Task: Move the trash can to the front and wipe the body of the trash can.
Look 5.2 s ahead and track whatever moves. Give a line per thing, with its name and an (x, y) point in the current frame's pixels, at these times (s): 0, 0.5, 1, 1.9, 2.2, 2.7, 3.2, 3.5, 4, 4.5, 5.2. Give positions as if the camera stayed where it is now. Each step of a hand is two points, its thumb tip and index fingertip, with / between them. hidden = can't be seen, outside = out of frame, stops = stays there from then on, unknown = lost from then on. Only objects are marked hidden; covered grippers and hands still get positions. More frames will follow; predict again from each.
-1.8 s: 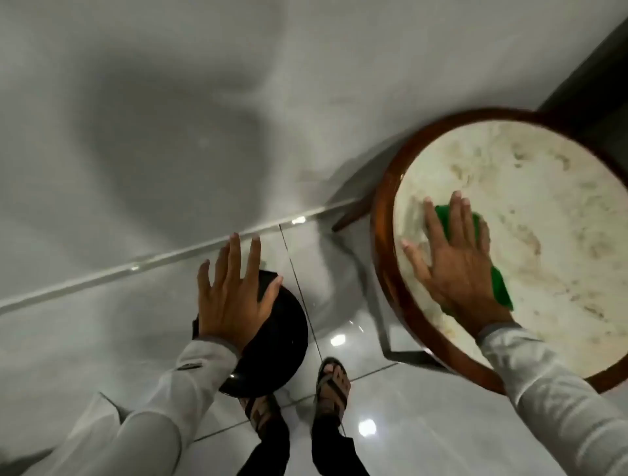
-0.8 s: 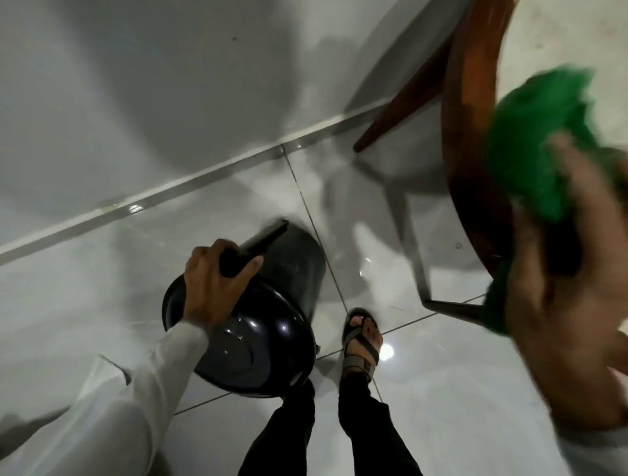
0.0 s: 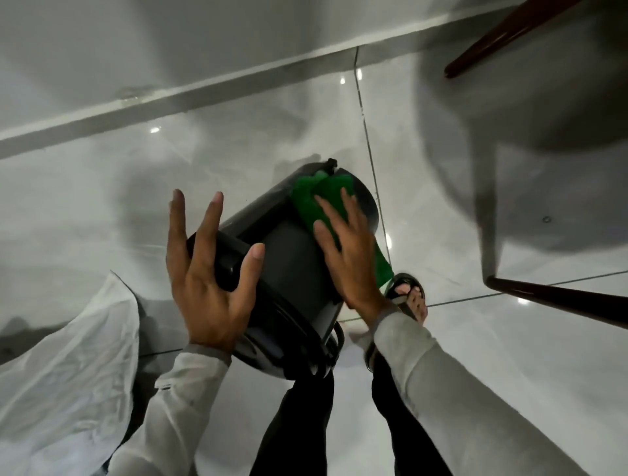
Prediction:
green rag: (332, 216) (338, 229) (308, 221) (326, 221) (368, 200) (308, 247) (365, 222) (343, 212) (376, 208) (335, 247) (317, 225)
black trash can: (285, 270) (285, 261) (272, 252) (290, 253) (302, 253) (271, 257) (295, 250) (305, 245) (325, 233) (300, 254) (268, 274)
left hand: (254, 237)/(216, 198) (268, 205)/(239, 168) (222, 204)/(206, 170) (286, 187)/(256, 150) (307, 184)/(274, 145) (196, 226)/(183, 194) (230, 213)/(219, 163) (297, 193)/(243, 136) (353, 158)/(301, 101) (296, 229)/(249, 177) (238, 221)/(155, 180)
right hand: (314, 219)/(316, 195) (336, 219)/(333, 189) (306, 214)/(300, 184) (319, 209)/(304, 192) (361, 176)/(362, 165) (294, 248)/(291, 213) (358, 197)/(368, 183) (327, 215)/(323, 183) (368, 192)/(366, 182) (331, 257)/(324, 215) (310, 216)/(311, 207)

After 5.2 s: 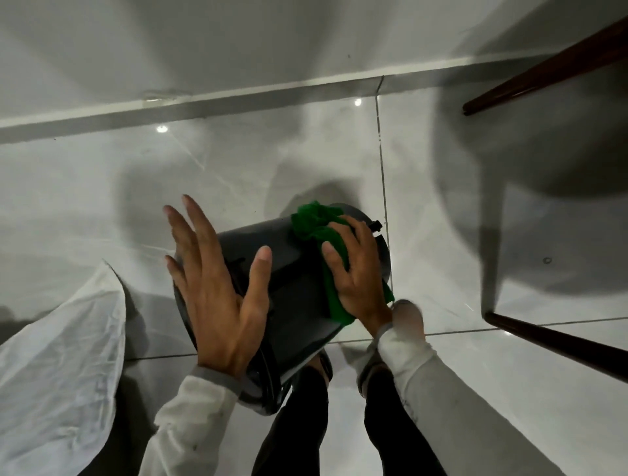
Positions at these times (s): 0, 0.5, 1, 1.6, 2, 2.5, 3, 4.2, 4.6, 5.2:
green rag: (332, 250) (336, 262) (378, 265) (352, 262) (299, 254) (340, 261) (292, 262) (348, 265) (346, 266) (435, 235)
black trash can: (285, 299) (285, 305) (280, 309) (292, 312) (291, 315) (293, 319) (296, 322) (300, 326) (301, 324) (313, 303)
left hand: (265, 247)/(185, 198) (299, 260)/(220, 206) (340, 298)/(280, 231) (346, 324)/(260, 245) (340, 327)/(246, 247) (352, 349)/(257, 257) (356, 366)/(246, 265) (358, 351)/(249, 258) (354, 337)/(248, 255) (337, 228)/(331, 258)
right hand: (326, 241)/(326, 230) (337, 254)/(323, 229) (389, 246)/(370, 248) (343, 241)/(340, 237) (292, 256)/(279, 235) (325, 245)/(321, 236) (284, 264)/(279, 237) (346, 258)/(345, 243) (335, 261)/(333, 242) (448, 217)/(440, 202)

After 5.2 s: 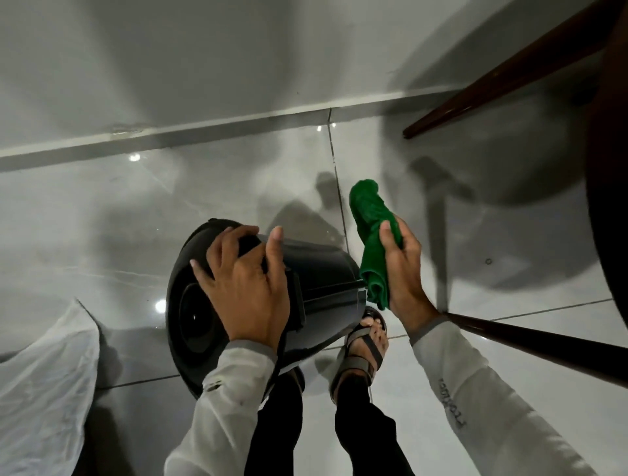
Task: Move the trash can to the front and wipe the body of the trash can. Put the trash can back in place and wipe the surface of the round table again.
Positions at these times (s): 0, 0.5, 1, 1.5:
green rag: (374, 240) (378, 226) (387, 172) (503, 65)
black trash can: (267, 306) (300, 297) (288, 222) (328, 182)
left hand: (276, 237)/(280, 265) (373, 236)/(331, 218) (335, 125)/(301, 125) (422, 42)/outside
right hand: (383, 225)/(376, 213) (386, 223)/(376, 215) (400, 156)/(395, 150) (500, 94)/(499, 53)

